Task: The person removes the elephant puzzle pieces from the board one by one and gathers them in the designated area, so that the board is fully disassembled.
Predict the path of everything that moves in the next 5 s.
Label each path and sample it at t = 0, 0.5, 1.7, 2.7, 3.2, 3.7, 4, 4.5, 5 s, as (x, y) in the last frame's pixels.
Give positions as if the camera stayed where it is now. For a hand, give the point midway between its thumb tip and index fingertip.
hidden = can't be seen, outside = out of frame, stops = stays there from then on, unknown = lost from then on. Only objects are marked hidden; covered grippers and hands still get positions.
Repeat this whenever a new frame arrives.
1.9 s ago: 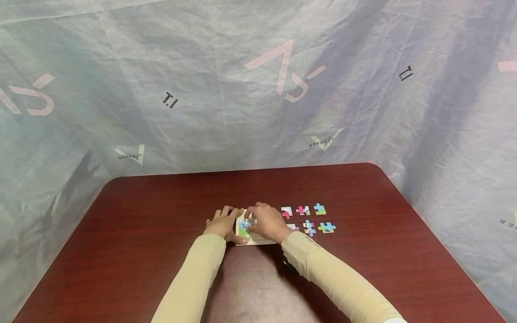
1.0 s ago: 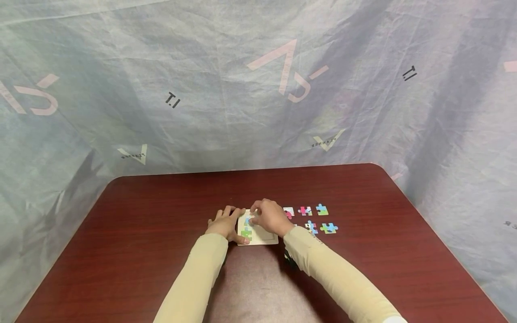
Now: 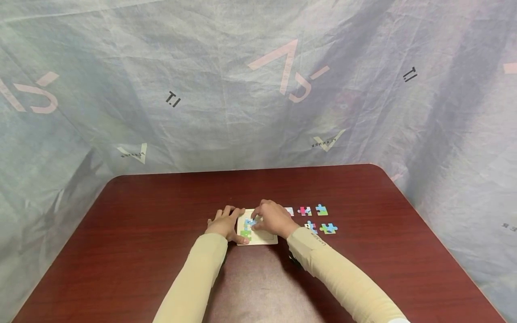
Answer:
blue puzzle piece: (250, 223) (254, 220) (273, 222) (304, 229) (312, 237) (317, 245) stops
right hand: (255, 225) (258, 222) (276, 223) (304, 229) (314, 238) (319, 246) (320, 247) (320, 243) (299, 230)

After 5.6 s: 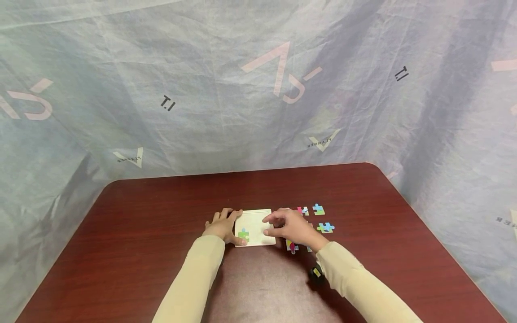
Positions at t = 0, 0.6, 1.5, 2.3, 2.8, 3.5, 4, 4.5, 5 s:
green puzzle piece: (244, 235) (244, 235) (244, 235) (247, 231) (249, 230) (250, 230) (256, 228) (270, 222) (283, 221)
right hand: (267, 229) (252, 235) (251, 234) (252, 232) (254, 232) (254, 233) (261, 230) (274, 226) (287, 224)

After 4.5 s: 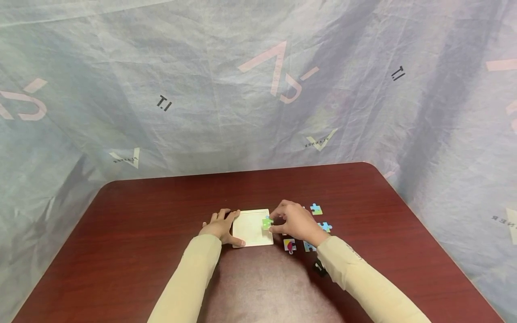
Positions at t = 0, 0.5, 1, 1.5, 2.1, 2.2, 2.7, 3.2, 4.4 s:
green puzzle piece: (267, 223) (280, 221) (297, 223) (312, 229) (327, 242) (327, 242) (328, 244) (328, 243) hidden
right hand: (272, 226) (284, 224) (302, 226) (318, 231) (331, 243) stops

